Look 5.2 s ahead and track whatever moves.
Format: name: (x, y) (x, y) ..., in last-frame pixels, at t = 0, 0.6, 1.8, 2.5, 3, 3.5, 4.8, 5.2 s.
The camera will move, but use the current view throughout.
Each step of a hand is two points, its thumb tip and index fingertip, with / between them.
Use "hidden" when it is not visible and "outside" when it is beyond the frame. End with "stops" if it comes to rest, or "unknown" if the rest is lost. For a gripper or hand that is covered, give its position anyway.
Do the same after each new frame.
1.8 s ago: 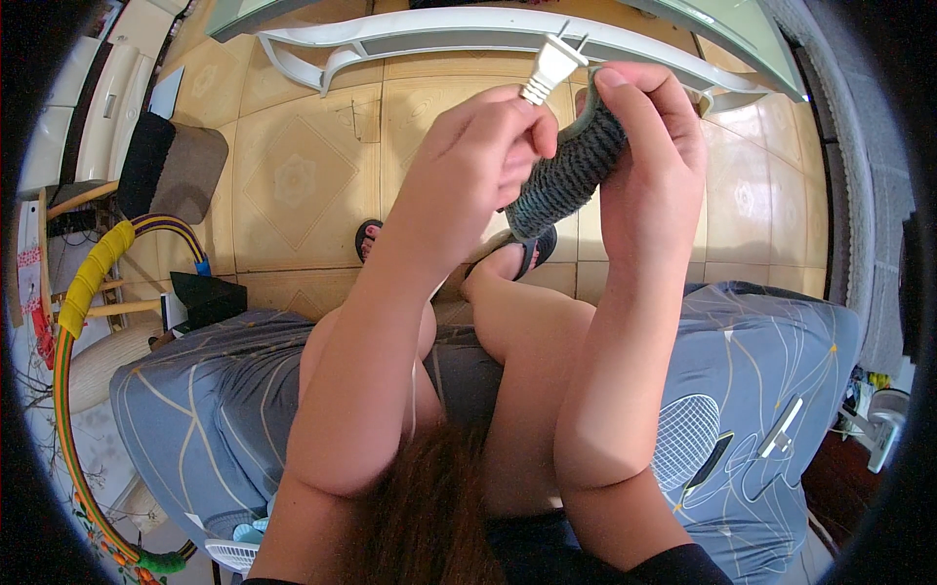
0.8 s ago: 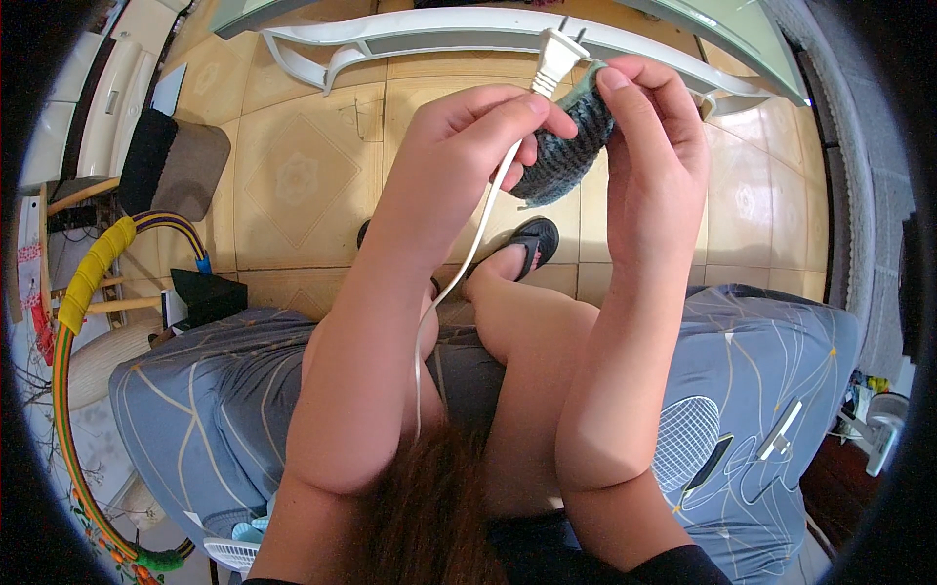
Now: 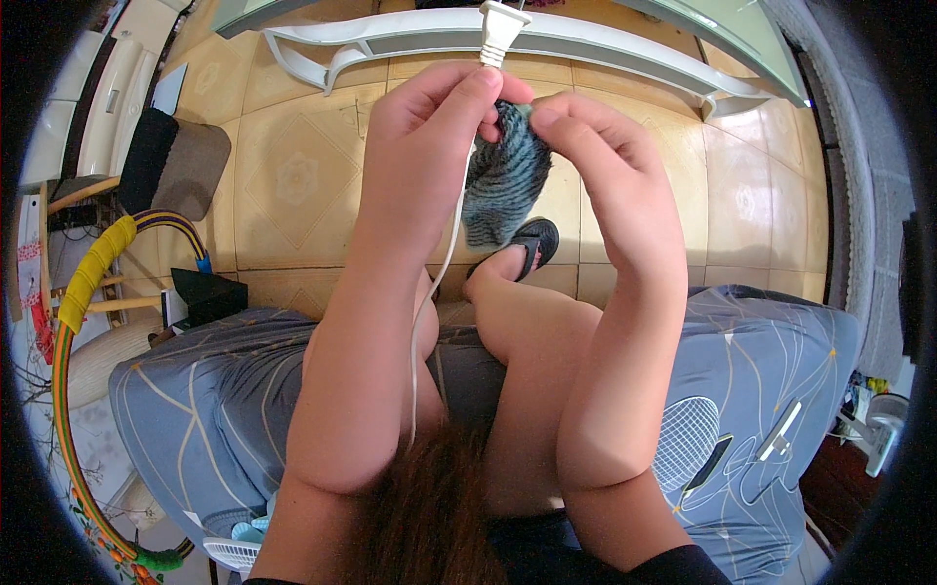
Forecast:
white power cord with plug: (460, 208) (445, 239) (530, 240) (569, 198) (493, 212) (512, 220) (549, 245) (507, 235)
gray-green knitted cloth: (505, 173) (475, 208) (575, 115) (574, 124) (495, 169) (495, 176) (581, 130) (576, 124)
left hand: (496, 74)/(525, 93) (495, 67)/(522, 85) (583, 164)/(561, 215) (504, 65)/(527, 73) (506, 63)/(542, 76) (478, 48)/(526, 73) (591, 204)/(564, 265) (560, 138)/(541, 200)
right hand: (539, 123)/(522, 131) (485, 146)/(470, 138) (629, 81)/(599, 86) (613, 68)/(569, 76) (504, 103)/(493, 112) (499, 104)/(482, 133) (641, 82)/(612, 82) (628, 76)/(603, 75)

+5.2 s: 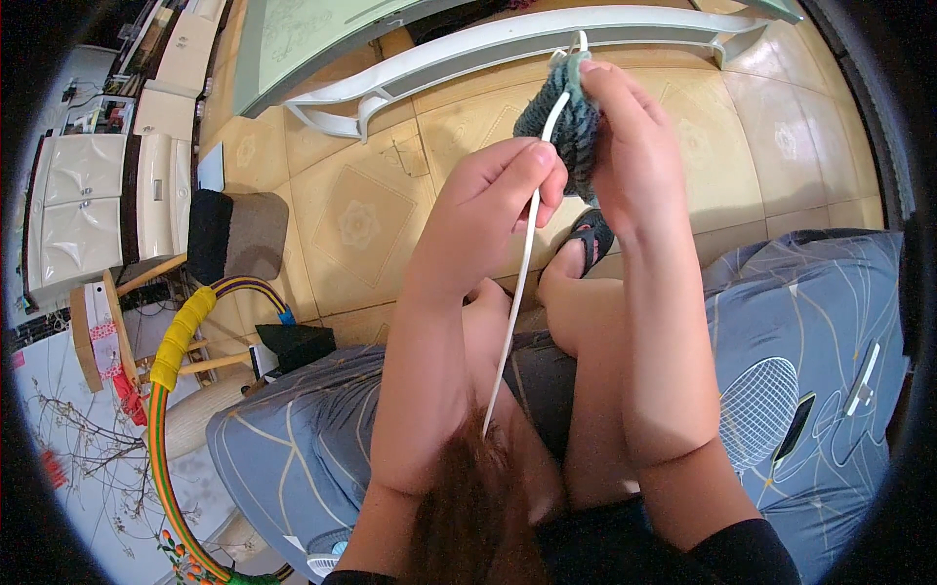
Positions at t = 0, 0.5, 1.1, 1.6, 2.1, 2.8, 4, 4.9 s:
white power cord with plug: (529, 241) (527, 243) (546, 246) (513, 241) (551, 277) (532, 248) (543, 271) (557, 293)
gray-green knitted cloth: (564, 124) (534, 123) (574, 120) (542, 140) (566, 121) (546, 135) (581, 119) (610, 113)
left hand: (547, 144)/(550, 203) (552, 148)/(547, 203) (564, 152)/(566, 209) (527, 135)/(528, 187) (572, 150)/(573, 202) (532, 128)/(539, 185) (566, 151)/(567, 208) (595, 168)/(588, 222)
right hand: (593, 63)/(572, 71) (560, 74)/(541, 94) (601, 52)/(575, 69) (519, 101)/(514, 121) (592, 63)/(580, 88) (539, 95)/(527, 119) (620, 54)/(592, 63) (657, 55)/(630, 57)

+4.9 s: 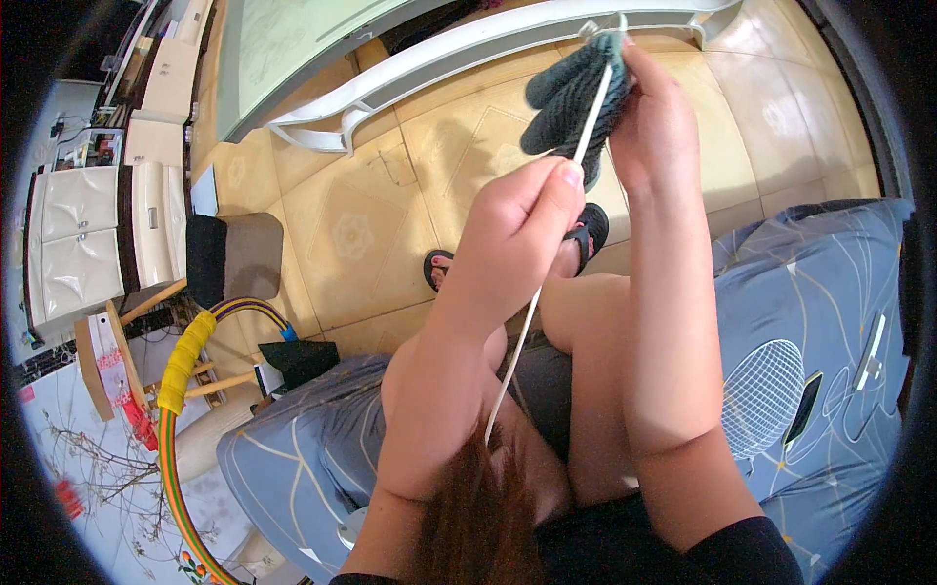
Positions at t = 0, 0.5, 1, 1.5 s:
white power cord with plug: (537, 295) (533, 283) (484, 244) (532, 247)
gray-green knitted cloth: (580, 105) (573, 107) (517, 164) (548, 118)
left hand: (563, 165)/(562, 221) (552, 157)/(554, 213) (473, 131)/(490, 179) (544, 164)/(556, 221)
right hand: (623, 40)/(595, 45) (610, 37)/(580, 45) (481, 96)/(483, 131) (580, 48)/(554, 60)

